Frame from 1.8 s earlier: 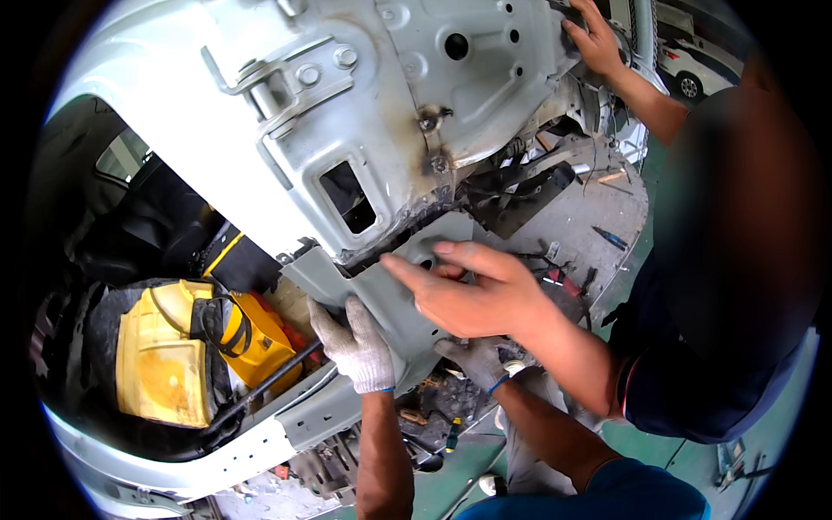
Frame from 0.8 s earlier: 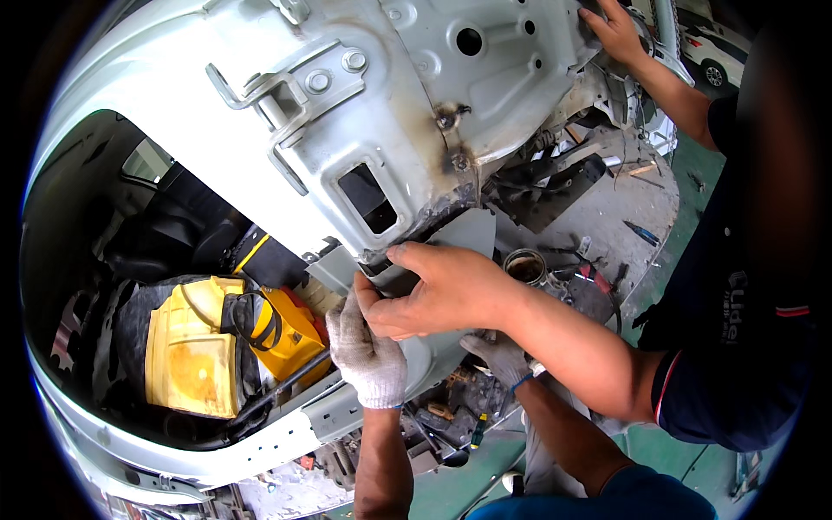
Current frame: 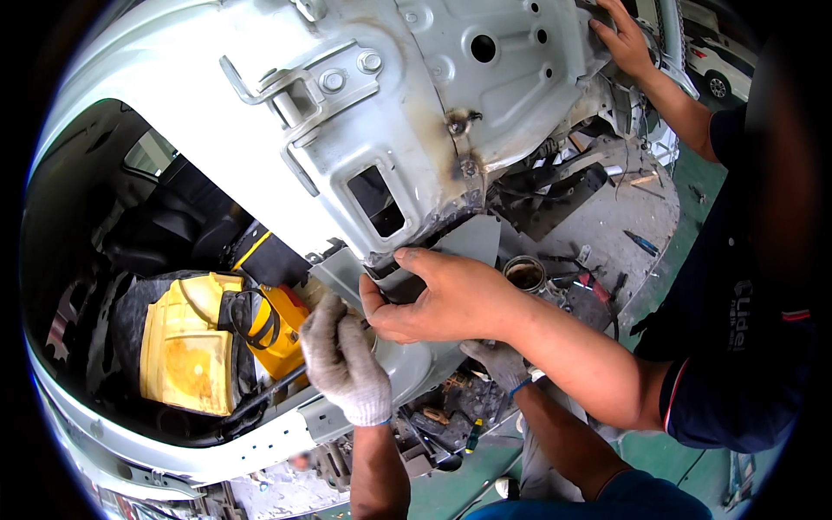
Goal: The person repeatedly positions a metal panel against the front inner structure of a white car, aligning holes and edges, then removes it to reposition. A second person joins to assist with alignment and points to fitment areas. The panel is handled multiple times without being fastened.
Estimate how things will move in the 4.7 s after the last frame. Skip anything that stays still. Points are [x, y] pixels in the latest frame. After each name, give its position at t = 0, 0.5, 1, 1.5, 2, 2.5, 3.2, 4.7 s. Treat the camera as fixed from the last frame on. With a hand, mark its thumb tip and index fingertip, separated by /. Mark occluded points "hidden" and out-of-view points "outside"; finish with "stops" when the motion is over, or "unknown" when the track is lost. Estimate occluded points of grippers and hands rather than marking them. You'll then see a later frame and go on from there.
grey sheet-metal pillar panel: [412, 351] [413, 315] [400, 308] [392, 308] [390, 307] [398, 308] stops
left hand: [345, 321]/[334, 295] [393, 347]/[377, 306] [449, 327]/[425, 267] [447, 324]/[417, 265] [449, 322]/[416, 264] [455, 326]/[407, 274] [464, 327]/[413, 273] [463, 327]/[414, 274]
right hand: [461, 347]/[473, 327] [462, 341]/[471, 315] [461, 343]/[476, 309] [460, 342]/[473, 311] [460, 341]/[474, 310] [462, 284]/[423, 254] [462, 266]/[419, 248] [464, 319]/[449, 287]

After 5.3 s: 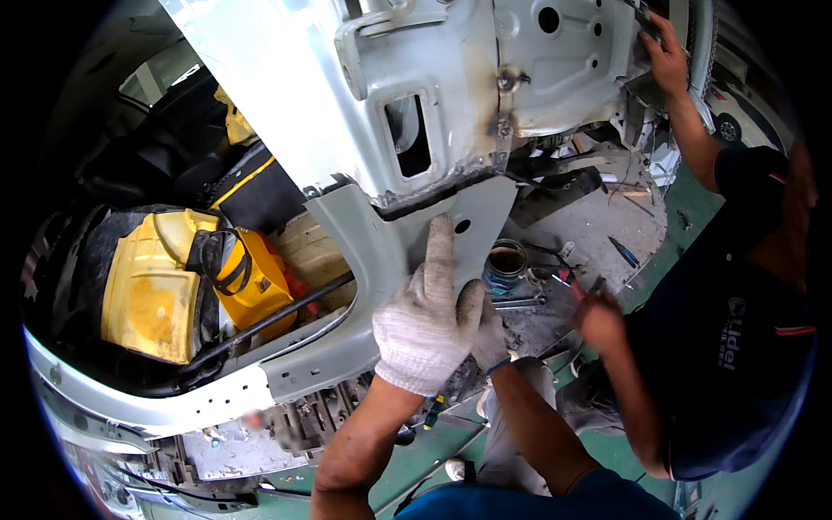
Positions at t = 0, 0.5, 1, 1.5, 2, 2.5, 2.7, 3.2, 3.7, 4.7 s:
grey sheet-metal pillar panel: [404, 266] [402, 273] [408, 280] [408, 264] [411, 263] [382, 261] [373, 259] [387, 259] [438, 224] [407, 241]
left hand: [470, 287]/[436, 214] [351, 249]/[316, 229] [362, 249]/[332, 233] [364, 238]/[331, 224] [351, 231]/[334, 222] [329, 229]/[312, 212] [317, 222]/[308, 207] [331, 224]/[310, 210] [332, 223]/[328, 208] [367, 264]/[375, 235]
right hand: [450, 308]/[464, 282] [444, 313]/[459, 282] [442, 316]/[465, 281] [444, 311]/[468, 278] [443, 309]/[474, 272] [429, 309]/[471, 274] [424, 305]/[475, 270] [427, 307]/[478, 266] [405, 221]/[429, 218] [367, 250]/[423, 262]

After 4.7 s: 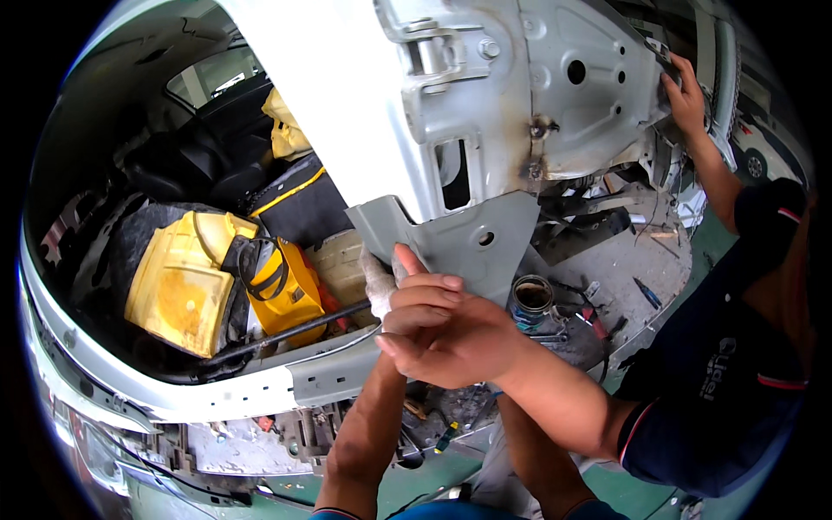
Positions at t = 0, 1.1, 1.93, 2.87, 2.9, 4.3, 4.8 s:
grey sheet-metal pillar panel: [442, 266] [419, 266] [441, 283] [453, 280] [453, 281] [444, 287] [444, 286]
left hand: [404, 285]/[413, 259] [418, 259]/[405, 235] [404, 249]/[383, 237] stops
right hand: [406, 271]/[455, 286] [442, 269]/[450, 287] [483, 329]/[485, 327] [475, 327]/[488, 309] [475, 327]/[488, 309] [463, 336]/[500, 302] [463, 337]/[500, 300]

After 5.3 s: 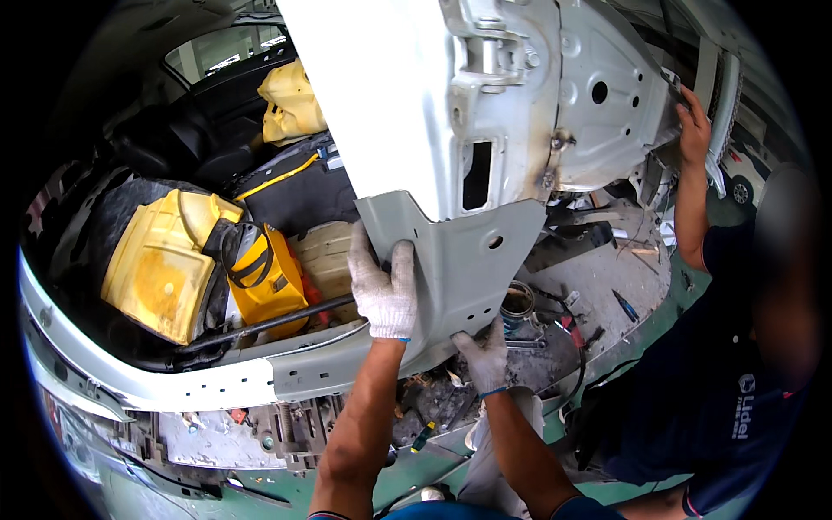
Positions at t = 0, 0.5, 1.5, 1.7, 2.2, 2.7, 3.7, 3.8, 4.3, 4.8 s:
grey sheet-metal pillar panel: [435, 286] [444, 296] [446, 309] [446, 309] [447, 312] [453, 310] [440, 294] [441, 292] [446, 288] [460, 276]
left hand: [400, 242]/[362, 223] [397, 238]/[349, 200] [357, 227]/[369, 205] [366, 235]/[385, 210] [390, 266]/[393, 254] [400, 266]/[399, 269] [390, 239]/[369, 233] [392, 238]/[369, 232] [401, 226]/[363, 214] [344, 249]/[348, 206]
right hand: [456, 337]/[487, 303] [462, 338]/[481, 313] [468, 356]/[489, 320] [471, 358]/[490, 321] [467, 352]/[483, 324] [467, 351]/[480, 328] [463, 340]/[484, 307] [464, 338]/[486, 306] [466, 335]/[483, 307] [460, 328]/[472, 303]

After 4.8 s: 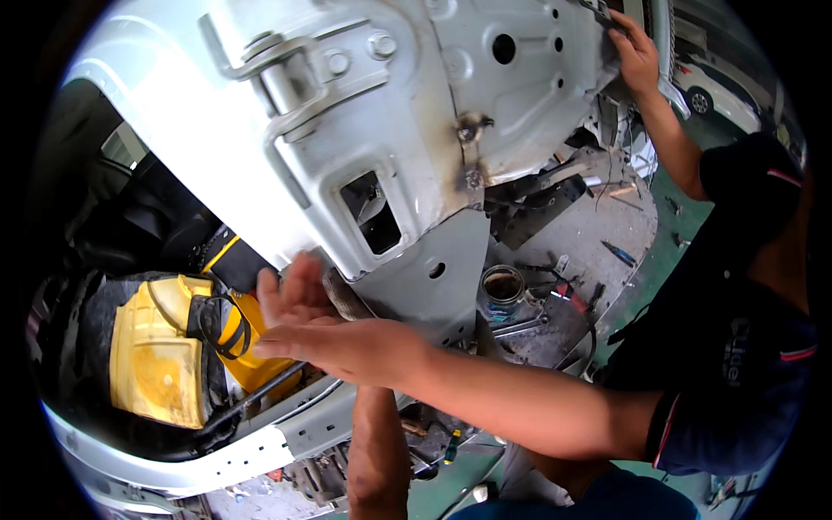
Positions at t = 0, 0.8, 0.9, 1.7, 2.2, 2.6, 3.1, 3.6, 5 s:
grey sheet-metal pillar panel: [419, 304] [402, 315] [395, 316] [366, 310] [353, 299] [347, 296] [341, 293] [346, 289] [361, 291]
left hand: [264, 344]/[271, 280] [316, 275]/[296, 269] [309, 274]/[297, 265] [290, 258]/[282, 257] [279, 254]/[275, 244] [281, 252]/[273, 241] [268, 249]/[258, 240] [259, 241]/[269, 236] [286, 242]/[285, 240]
right hand: [443, 348]/[451, 314] [437, 347]/[467, 302] [434, 348]/[464, 303] [429, 352]/[466, 312] [426, 350]/[465, 310] [424, 348]/[466, 309] [423, 348]/[466, 309] [425, 347]/[460, 304] [434, 352]/[479, 302]

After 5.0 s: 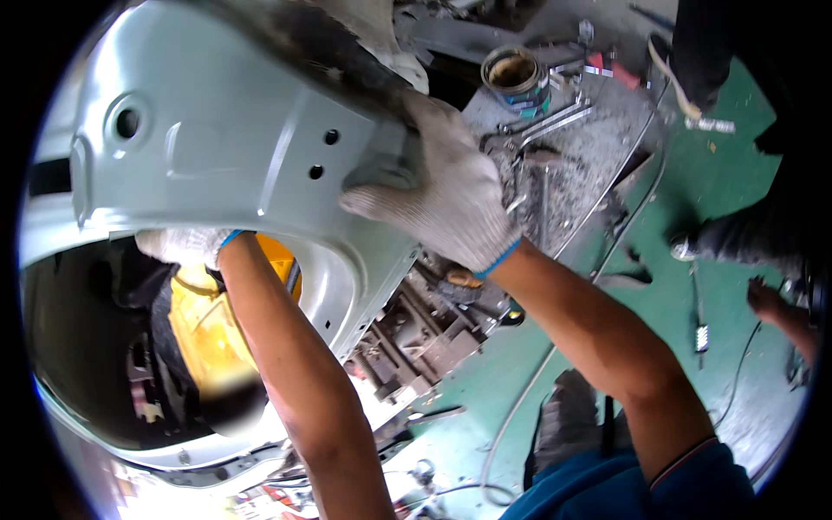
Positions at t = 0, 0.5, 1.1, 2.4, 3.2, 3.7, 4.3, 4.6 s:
grey sheet-metal pillar panel: [227, 175] [267, 167] [277, 155] [279, 168] [284, 164] [287, 160] [276, 168] [269, 170]
left hand: [157, 186]/[169, 179] [168, 181]/[171, 198] [149, 190]/[173, 208] [142, 189]/[161, 195] [170, 166]/[204, 169] [185, 156]/[202, 173] [166, 176]/[202, 168] [169, 174]/[199, 164]
right hand: [355, 199]/[403, 90] [349, 201]/[364, 83] [337, 198]/[344, 112] [310, 272]/[330, 259] [310, 272]/[334, 258] [304, 271]/[329, 256] [309, 270]/[335, 256] [302, 267]/[323, 251]

